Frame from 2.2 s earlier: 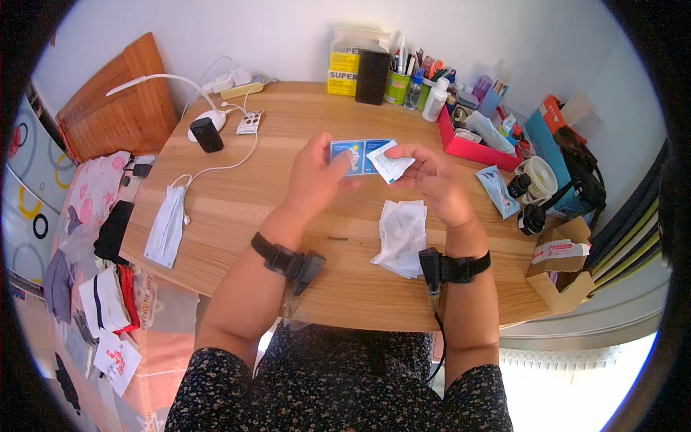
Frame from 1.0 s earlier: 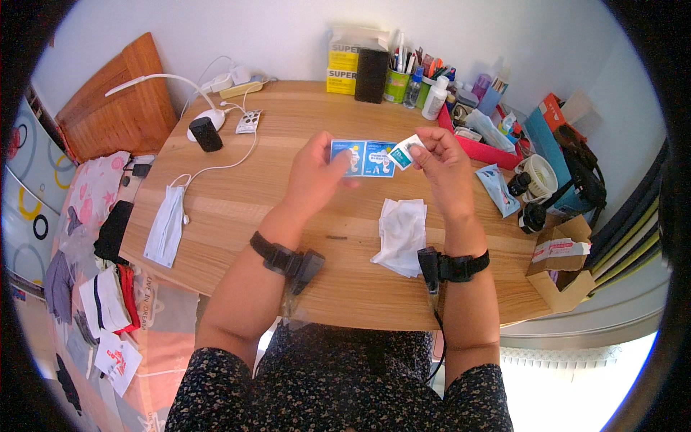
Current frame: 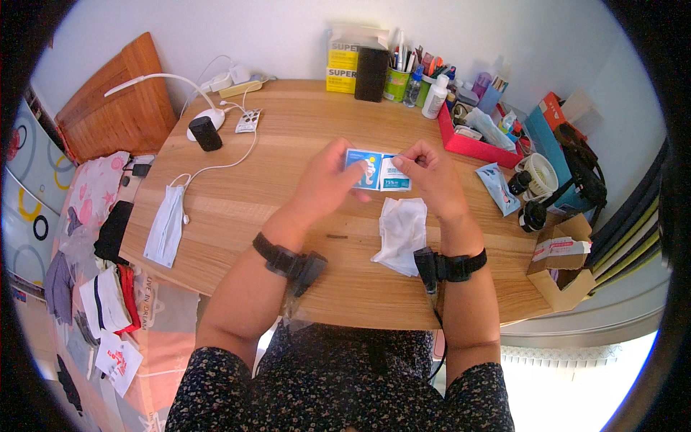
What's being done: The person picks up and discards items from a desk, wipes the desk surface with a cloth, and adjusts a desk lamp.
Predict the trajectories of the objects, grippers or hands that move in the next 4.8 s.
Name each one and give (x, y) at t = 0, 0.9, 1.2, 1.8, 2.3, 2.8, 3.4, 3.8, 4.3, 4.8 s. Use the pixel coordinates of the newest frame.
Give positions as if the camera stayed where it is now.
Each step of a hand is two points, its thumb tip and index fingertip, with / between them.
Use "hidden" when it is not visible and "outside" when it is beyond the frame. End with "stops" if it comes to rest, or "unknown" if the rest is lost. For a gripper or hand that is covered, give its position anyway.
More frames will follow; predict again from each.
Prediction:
blue and white wipe packets: (378, 171) (378, 171) (377, 171) (381, 180) (381, 177) (391, 180) (391, 186) (385, 174) (372, 182) (371, 177)
left hand: (366, 163)/(360, 163) (377, 181)/(363, 162) (376, 181)/(362, 162) (375, 188)/(366, 169) (377, 188)/(366, 168) (377, 186)/(370, 175) (381, 190)/(376, 180) (379, 177)/(371, 169) (374, 184)/(368, 179) (380, 187)/(377, 180)
right hand: (396, 160)/(401, 164) (396, 158)/(403, 161) (395, 159)/(402, 162) (389, 173)/(391, 172) (390, 172)/(389, 169) (392, 168)/(393, 167) (388, 169)/(384, 169) (395, 161)/(388, 165) (383, 172)/(381, 174) (381, 172)/(381, 173)

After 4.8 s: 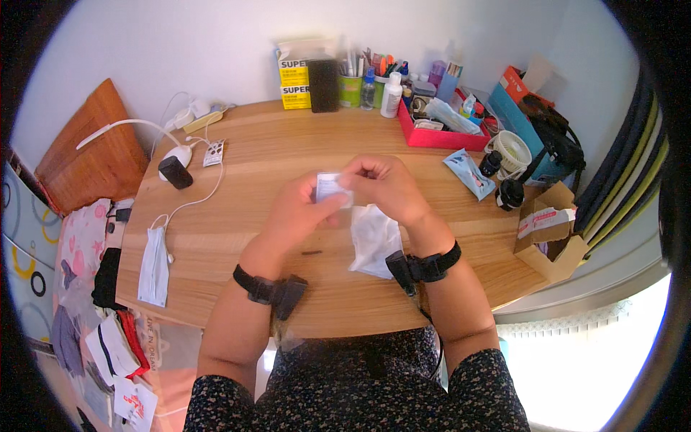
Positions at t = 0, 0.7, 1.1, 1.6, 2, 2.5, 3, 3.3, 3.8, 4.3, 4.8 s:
blue and white wipe packets: (334, 189) (336, 182) (341, 175) (362, 167) (371, 176) (389, 165) hidden hidden hidden hidden (368, 150)
left hand: (344, 198)/(341, 191) (347, 196)/(345, 188) (347, 189)/(346, 181) (347, 185)/(341, 177) (357, 196)/(351, 183) (144, 181)/(145, 174) (147, 190)/(148, 182) (153, 188)/(152, 185) (152, 189)/(151, 189) (194, 227)/(191, 221) (224, 239)/(217, 232)
right hand: (342, 182)/(343, 183) (353, 183)/(355, 183) (361, 172)/(365, 174) (388, 162)/(392, 166) (386, 170)/(387, 167) (399, 163)/(401, 158) (401, 173)/(397, 158) (401, 174)/(393, 151) (401, 176)/(393, 161) (386, 173)/(379, 167) (385, 155)/(383, 152)

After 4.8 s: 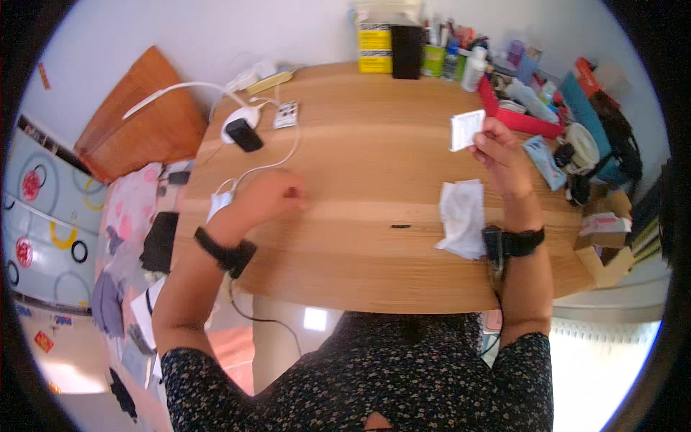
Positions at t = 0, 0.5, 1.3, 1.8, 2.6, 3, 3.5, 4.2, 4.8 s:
blue and white wipe packets: (466, 130) (527, 103) hidden hidden (473, 105) stops
white wiping cloth: (462, 218) (462, 218) (462, 218) (462, 218) (462, 218) (463, 231) (545, 274) (502, 224) (372, 225)
left hand: (302, 205)/(295, 197) (283, 265)/(282, 247) (258, 264)/(257, 242) (264, 263)/(259, 245) (254, 264)/(259, 249) (255, 263)/(259, 247) (256, 265)/(260, 249) (226, 258)/(222, 242) (208, 240)/(194, 229)
right hand: (479, 135)/(477, 131) (528, 117)/(528, 114) (477, 100)/(476, 99) (463, 108)/(464, 111) (468, 187)/(463, 178) (466, 232)/(462, 223) (545, 295)/(544, 269) (520, 232)/(513, 218) (399, 235)/(382, 212)

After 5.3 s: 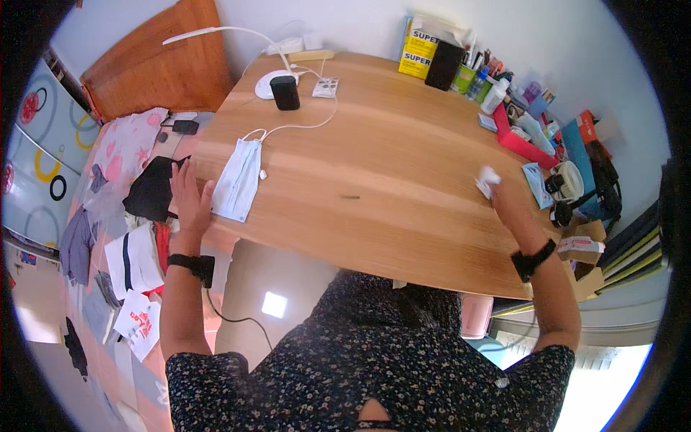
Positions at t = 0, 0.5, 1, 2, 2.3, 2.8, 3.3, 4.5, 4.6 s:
white wiping cloth: (487, 181) (377, 155) (474, 150) (348, 144) stops
light blue face mask: (238, 179) (238, 179) (238, 179) (218, 169) stops
white charging cable: (316, 125) (316, 125) (316, 125) (302, 127) (305, 131) (322, 103) (384, 21) (441, 40) (442, 45)
left hand: (208, 182)/(190, 160) (215, 181)/(201, 160) (219, 179)/(206, 158) (211, 192)/(206, 186) stops
right hand: (493, 192)/(487, 185) (384, 170)/(379, 165) (476, 148)/(475, 149) (320, 123)/(323, 125) (317, 126)/(319, 127) (332, 107)/(330, 105) (381, 23)/(386, 21) (437, 43)/(438, 41) (438, 49)/(438, 47)

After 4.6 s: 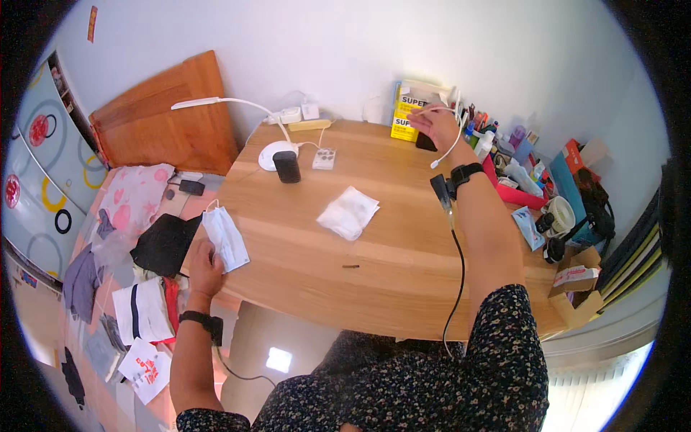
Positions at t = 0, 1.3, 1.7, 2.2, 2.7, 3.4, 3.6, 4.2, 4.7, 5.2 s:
white charging cable: (426, 109) (423, 73) (423, 77) (438, 181) (425, 205) stops
left hand: (216, 256)/(212, 253) (214, 256)/(211, 251) (215, 256)/(212, 250) (215, 256)/(211, 249) (213, 253)/(209, 246) (215, 248)/(208, 228) (226, 258)/(214, 232) (245, 265)/(228, 239) (247, 266)/(236, 241) (242, 285)/(239, 256)
right hand: (423, 109)/(423, 108) (423, 73)/(421, 73) (423, 80)/(421, 80) (438, 179)/(438, 179) (426, 190)/(416, 187) (424, 237)/(409, 233) (426, 245)/(410, 241) (442, 260)/(419, 247) (444, 262)/(420, 247) (384, 242)/(386, 238)

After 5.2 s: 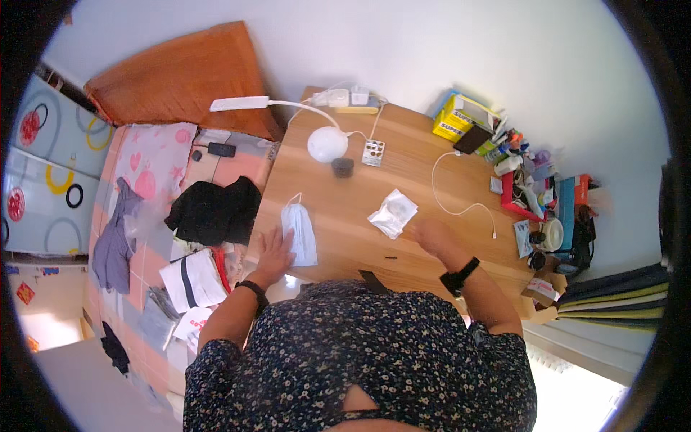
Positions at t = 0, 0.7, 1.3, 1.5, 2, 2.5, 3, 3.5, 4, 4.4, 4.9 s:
white wiping cloth: (393, 213) (445, 242) (429, 240) (429, 259) (437, 254) (421, 258) (462, 251) (434, 216) (390, 246) stops
pill blister pack: (374, 152) (374, 152) (374, 152) (374, 152) (374, 152) (374, 152) (374, 152) (374, 152) (396, 156) (418, 167) (524, 241)
left hand: (295, 255)/(292, 229) (296, 202)/(296, 183) (301, 232)/(306, 217) (307, 248)/(312, 235) (323, 241)/(328, 236) (285, 194)/(281, 181) (284, 193)/(275, 185) (286, 192)/(272, 180) (293, 194)/(280, 182) (288, 199)/(276, 188) (295, 204)/(282, 194)
right hand: (418, 237)/(419, 230) (447, 241)/(451, 235) (433, 246)/(436, 237) (434, 262)/(439, 255) (440, 259)/(444, 251) (424, 272)/(426, 258) (462, 256)/(464, 249) (429, 211)/(430, 214) (394, 173)/(393, 173) (419, 181)/(421, 179) (518, 248)/(519, 250)

